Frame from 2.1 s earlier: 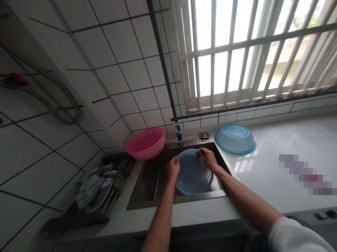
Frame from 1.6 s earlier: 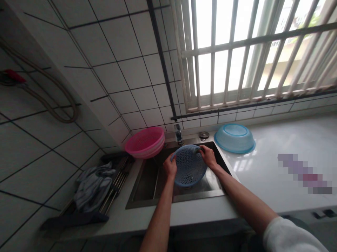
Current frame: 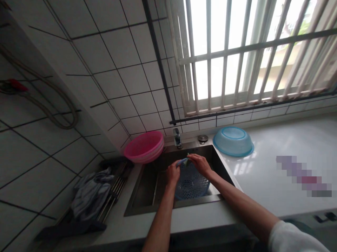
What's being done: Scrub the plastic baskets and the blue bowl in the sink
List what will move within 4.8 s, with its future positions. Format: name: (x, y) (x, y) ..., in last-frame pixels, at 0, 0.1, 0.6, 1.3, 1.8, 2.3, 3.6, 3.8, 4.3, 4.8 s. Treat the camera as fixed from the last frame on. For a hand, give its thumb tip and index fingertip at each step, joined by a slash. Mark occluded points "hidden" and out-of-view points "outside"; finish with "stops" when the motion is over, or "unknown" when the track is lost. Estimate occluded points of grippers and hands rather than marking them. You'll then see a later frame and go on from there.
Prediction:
blue perforated plastic basket: (191, 181) (192, 180) (191, 177) (193, 179) (190, 177) (187, 175) (189, 172) (193, 175) stops
green dishcloth: (187, 160) (190, 154) (193, 156) (189, 160) (192, 158) (195, 158) (203, 155) (206, 150) (197, 147) (191, 161)
left hand: (180, 164)/(183, 160) (180, 164)/(182, 160) (175, 164)/(176, 161) (181, 163)/(181, 159) (177, 161)/(178, 159) (170, 160)/(170, 159) (187, 167)/(188, 166) (188, 165)/(189, 163) (187, 161)/(189, 163) (187, 160)/(188, 160)
right hand: (190, 159)/(186, 157) (195, 153)/(192, 152) (195, 159)/(193, 156) (194, 159)/(190, 156) (193, 159)/(190, 155) (196, 158)/(195, 156) (203, 149)/(202, 147) (205, 145)/(203, 144) (192, 145)/(187, 142) (197, 154)/(195, 155)

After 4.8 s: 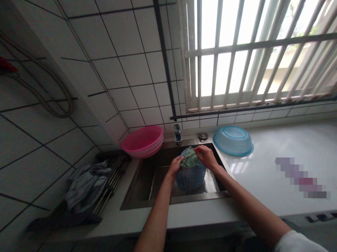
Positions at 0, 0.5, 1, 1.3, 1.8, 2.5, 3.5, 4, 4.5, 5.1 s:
blue perforated plastic basket: (191, 172) (190, 172) (188, 170) (188, 169) (186, 169) (187, 170) (188, 167) (188, 166) (189, 169) (183, 172)
green dishcloth: (190, 158) (189, 156) (190, 155) (191, 155) (186, 159) (185, 155) (182, 160) (182, 163) (190, 158) (183, 160)
left hand: (185, 156)/(187, 156) (183, 152)/(185, 159) (182, 152)/(184, 159) (182, 153)/(185, 158) (182, 153)/(183, 158) (180, 153)/(182, 157) (177, 153)/(178, 154) (177, 152)/(178, 154) (180, 155)/(180, 158) (178, 155)/(179, 158)
right hand: (196, 151)/(194, 153) (187, 162)/(183, 161) (190, 163)/(187, 157) (193, 155)/(189, 152) (188, 163)/(183, 160) (186, 162)/(179, 160) (180, 168)/(174, 162) (181, 169)/(174, 163) (192, 154)/(191, 149) (185, 160)/(183, 153)

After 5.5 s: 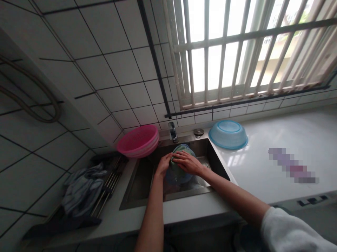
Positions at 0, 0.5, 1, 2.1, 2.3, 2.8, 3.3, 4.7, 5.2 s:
green dishcloth: (179, 154) (178, 157) (178, 159) (177, 162) (184, 158) (181, 158) (177, 165) (177, 161) (180, 160)
right hand: (178, 165)/(171, 160) (178, 166)/(171, 161) (181, 159)/(179, 150) (177, 168)/(171, 161) (184, 156)/(182, 149) (183, 158)/(180, 150) (177, 168)/(171, 160) (176, 171)/(169, 166) (179, 164)/(175, 156)

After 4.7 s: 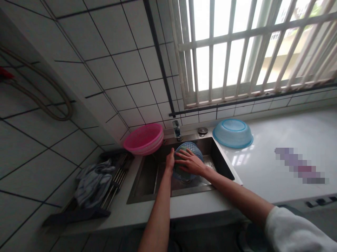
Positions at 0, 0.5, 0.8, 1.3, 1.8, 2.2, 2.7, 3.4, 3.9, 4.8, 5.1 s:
green dishcloth: (181, 158) (184, 158) (185, 158) (184, 159) (186, 155) (182, 157) (185, 155) (184, 157) (187, 152) (190, 153) (187, 149)
right hand: (180, 169)/(174, 163) (183, 161)/(179, 153) (185, 159)/(183, 149) (183, 164)/(178, 155) (188, 154)/(186, 147) (181, 166)/(175, 158) (186, 157)/(182, 150) (184, 160)/(180, 153) (189, 153)/(185, 148) (192, 151)/(189, 146) (182, 164)/(175, 160)

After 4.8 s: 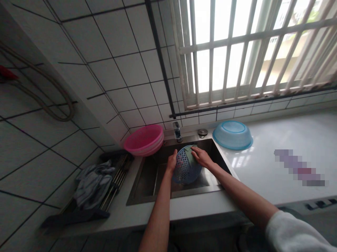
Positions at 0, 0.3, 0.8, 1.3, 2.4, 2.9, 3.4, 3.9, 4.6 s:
blue perforated plastic basket: (187, 166) (185, 165) (185, 168) (186, 166) (185, 164) (187, 163) (186, 164) (185, 164) (180, 172)
green dishcloth: (190, 155) (187, 151) (183, 153) (189, 154) (184, 150) (185, 151) (190, 151) (185, 153) (181, 157)
left hand: (177, 149)/(181, 159) (177, 148)/(180, 156) (177, 152)/(178, 150) (175, 149)/(178, 155) (176, 149)/(177, 154) (177, 150)/(177, 152) unknown
right hand: (192, 152)/(189, 147) (182, 166)/(176, 162) (182, 165)/(177, 157) (190, 154)/(187, 148) (187, 156)/(183, 149) (182, 164)/(176, 156) (181, 166)/(175, 158) (187, 157)/(185, 149) (180, 171)/(174, 163)

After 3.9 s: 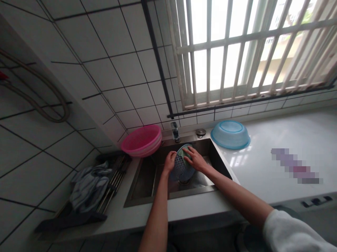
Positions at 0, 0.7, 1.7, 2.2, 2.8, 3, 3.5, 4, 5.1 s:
blue perforated plastic basket: (183, 165) (179, 172) (184, 164) (184, 165) (185, 165) (185, 165) (182, 168) (184, 167) (185, 166)
left hand: (178, 152)/(177, 154) (177, 152)/(177, 155) (173, 151)/(176, 155) (171, 151)/(177, 155) (173, 151)/(175, 155) (172, 151)/(176, 155) (170, 153)/(174, 153) (172, 151)/(176, 157) (176, 152)/(178, 155)
right hand: (185, 157)/(183, 149) (179, 172)/(172, 163) (183, 159)/(179, 152) (179, 166)/(173, 160) (186, 155)/(182, 148) (181, 164)/(175, 158) (175, 175)/(169, 170) (185, 158)/(181, 151) (186, 157)/(183, 150)

